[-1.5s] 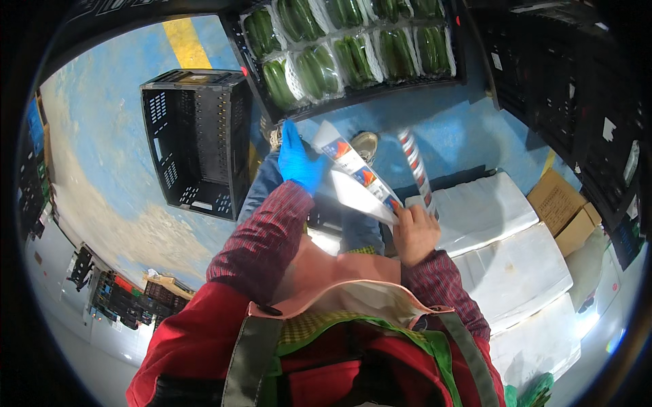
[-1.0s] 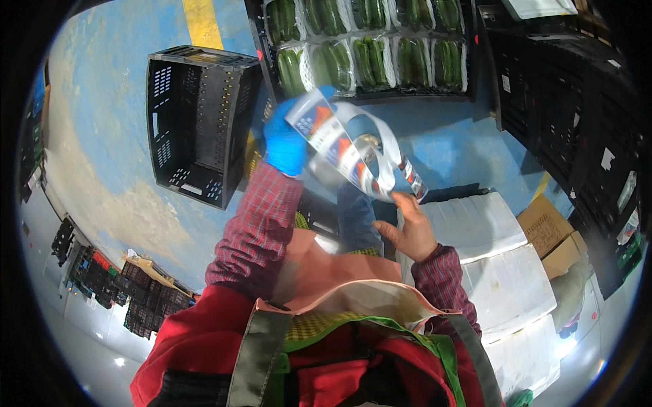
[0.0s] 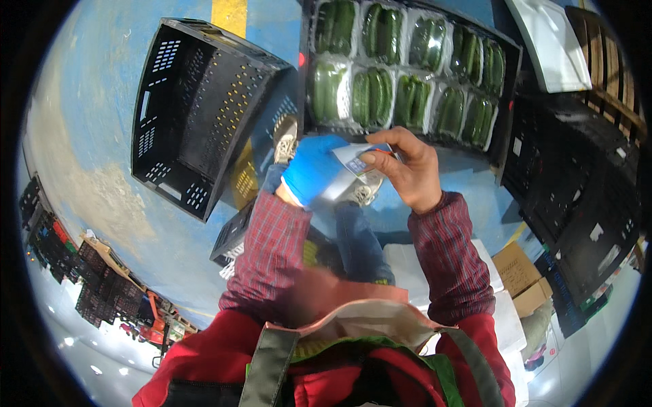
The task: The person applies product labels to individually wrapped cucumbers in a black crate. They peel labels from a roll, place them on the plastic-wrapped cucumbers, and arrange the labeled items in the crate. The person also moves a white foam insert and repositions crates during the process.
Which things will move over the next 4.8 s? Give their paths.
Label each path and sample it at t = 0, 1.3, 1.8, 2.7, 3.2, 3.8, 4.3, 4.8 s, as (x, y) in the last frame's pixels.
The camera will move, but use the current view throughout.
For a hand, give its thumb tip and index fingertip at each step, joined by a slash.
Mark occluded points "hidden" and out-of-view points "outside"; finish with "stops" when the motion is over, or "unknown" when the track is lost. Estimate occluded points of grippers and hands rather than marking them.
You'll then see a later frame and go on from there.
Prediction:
long label backing strip: (341, 175) (303, 118) (335, 127) (318, 172) (326, 170) (339, 130) (355, 164) (351, 146)
blue and orange product label: (357, 160) (338, 29) stops
blue and orange product label: hidden hidden (336, 155) (329, 150) (327, 102) stops
blue and orange product label: hidden hidden hidden hidden hidden (357, 148) (361, 148) (398, 45)
left hand: (352, 162)/(357, 150) (282, 116)/(291, 115) (334, 134)/(333, 99) (324, 154)/(326, 151) (322, 183)/(309, 183) (320, 123)/(309, 104) (364, 138)/(369, 119) (334, 147)/(340, 143)
right hand: (364, 162)/(368, 147) (323, 118)/(318, 108) (339, 141)/(349, 140) (335, 136)/(335, 124) (327, 87)/(333, 85) (359, 143)/(358, 140) (372, 129)/(372, 120) (410, 32)/(409, 29)

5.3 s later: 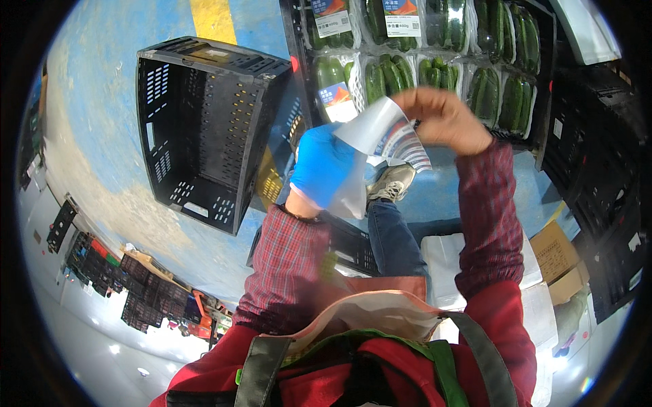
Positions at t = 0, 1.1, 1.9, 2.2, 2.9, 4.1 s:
long label backing strip: (375, 137) (375, 170) (401, 170) (415, 177) (395, 164) (417, 183)
blue and orange product label: hidden (406, 106) (394, 99) stops
blue and orange product label: hidden hidden (401, 178) (420, 158) (463, 29) (468, 42)
left hand: (354, 139)/(352, 131) (365, 193)/(351, 188) (419, 148)/(387, 82) (407, 153)/(418, 128) (385, 143)/(371, 144) (425, 156)/(433, 147)
right hand: (407, 124)/(388, 107) (417, 89)/(413, 84) (409, 182)/(403, 173) (432, 162)/(443, 125) (471, 10)/(471, 7) (445, 162)/(447, 153)

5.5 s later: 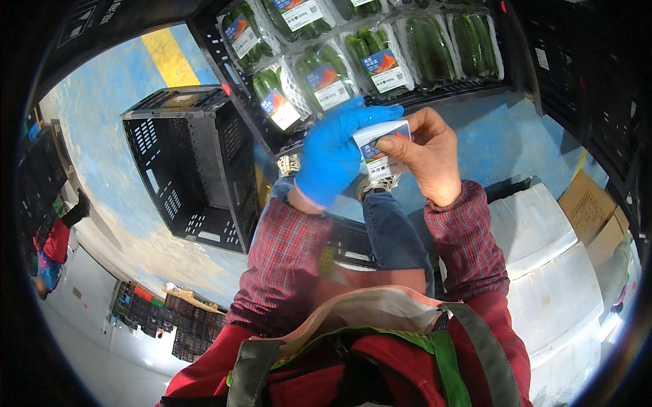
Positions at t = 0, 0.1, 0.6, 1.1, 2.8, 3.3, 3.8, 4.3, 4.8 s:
long label backing strip: (379, 137) (380, 136) (379, 146) (396, 127) (382, 107) (378, 97) (399, 139) (383, 132) (377, 114)
blue and orange product label: (383, 156) (389, 144) (457, 76) (433, 53) (438, 51) stops
blue and orange product label: hidden hidden hidden hidden hidden (389, 124) (391, 117) outside hidden
left hand: (375, 130)/(388, 105) (378, 131)/(391, 114) (371, 145)/(364, 142) (375, 117)/(368, 120) (353, 102)/(358, 98) (374, 87)/(356, 28) (369, 111)/(383, 93) (360, 125)/(374, 113) (356, 127)/(357, 113)
right hand: (381, 143)/(394, 132) (391, 138)/(401, 116) (467, 57)/(467, 54) (435, 47)/(468, 37) outside (375, 128)/(368, 108) (401, 97)/(402, 86) outside (423, 102)/(405, 69)

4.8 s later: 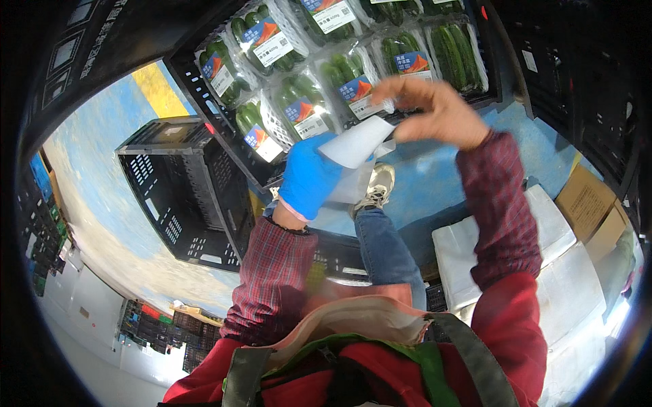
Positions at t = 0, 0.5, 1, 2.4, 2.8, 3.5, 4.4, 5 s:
long label backing strip: (357, 144) (360, 153) (352, 178) (410, 158) (435, 133) (488, 242) (446, 238) (350, 172)
empty black plastic crate: (185, 191) (185, 191) (185, 191) (185, 191) (185, 191) (198, 186) (193, 258) (145, 274)
blue and orange product label: hidden (388, 167) (395, 177) (471, 64) stops
left hand: (336, 159)/(337, 145) (365, 146)/(383, 120) (375, 151)/(390, 141) (387, 161)/(381, 157) (345, 161)/(349, 144) (242, 201)/(237, 200) (201, 328)/(197, 323) (180, 309)/(173, 291)
right hand: (396, 137)/(378, 101) (389, 169)/(395, 147) (404, 162)/(405, 138) (472, 59)/(478, 49) (414, 218)/(396, 145) (505, 244)/(503, 237) (495, 294)/(504, 282) (596, 305)/(618, 298)

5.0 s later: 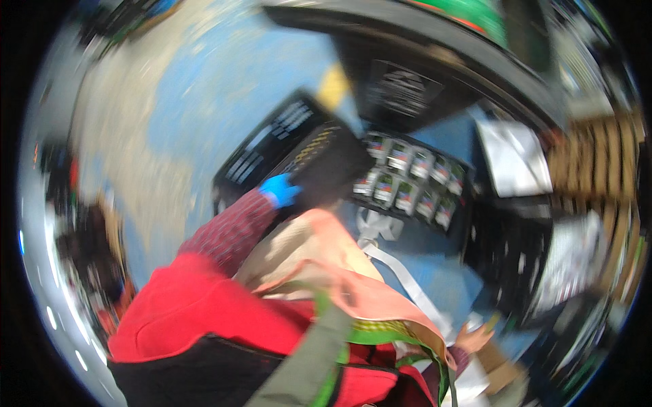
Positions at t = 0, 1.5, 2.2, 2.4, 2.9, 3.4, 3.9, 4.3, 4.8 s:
empty black plastic crate: (293, 163) (266, 196) (321, 170) stops
white foam net sheet: hidden (271, 285) (268, 285) (253, 264) (319, 182) (403, 184) (405, 188) (404, 191) (414, 185)
left hand: (298, 189)/(294, 182) (254, 300)/(233, 306) (263, 306)/(260, 309) (251, 284)/(244, 270) (361, 223)/(359, 188) (360, 183)/(347, 166) (361, 175)/(358, 171) (364, 174)/(358, 172) (354, 161)/(356, 164)
right hand: (470, 323)/(488, 323) (319, 202)/(316, 198) (301, 255)/(303, 245) (255, 294)/(257, 268) (352, 211)/(367, 197) (452, 184)/(464, 165) (448, 204)/(453, 204) (440, 215)/(452, 221) (430, 202)/(434, 199)

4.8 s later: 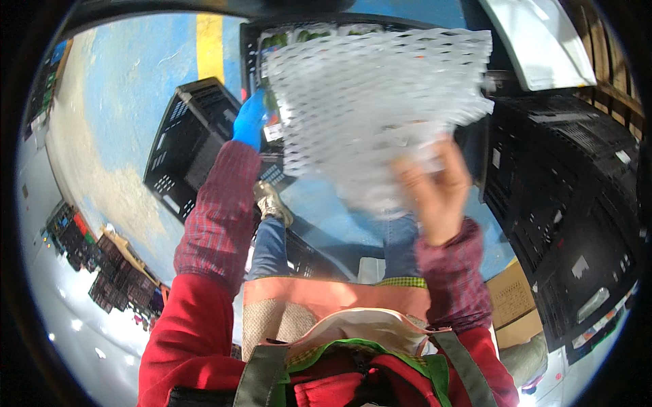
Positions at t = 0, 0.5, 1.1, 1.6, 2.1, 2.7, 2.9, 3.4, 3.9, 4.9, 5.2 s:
empty black plastic crate: (192, 144) (192, 144) (192, 144) (192, 144) (192, 144) (192, 144) (192, 144) (192, 144) (192, 144) (185, 186) (165, 198)
white foam net sheet: (372, 107) (358, 101) (369, 95) (369, 92) (354, 97) (351, 99) (356, 100) (355, 99) (323, 99) stops
left hand: (258, 95)/(267, 96) (233, 95)/(253, 88) (273, 91)/(268, 82) (276, 102)/(268, 93) (256, 106)/(253, 103) (257, 98)/(246, 93) (264, 102)/(260, 94) (279, 100)/(259, 91) (246, 222)/(227, 229) (221, 230)/(226, 231) (197, 230)/(209, 225)
right hand: (399, 164)/(411, 154) (448, 139)/(455, 137) (448, 139)/(456, 140) (444, 144)/(457, 137) (418, 137)/(426, 117) (443, 129)/(460, 130) (451, 131)/(461, 135) (413, 135)/(418, 104) (407, 150)/(413, 129) (242, 143)/(251, 125) (203, 204)/(202, 194)

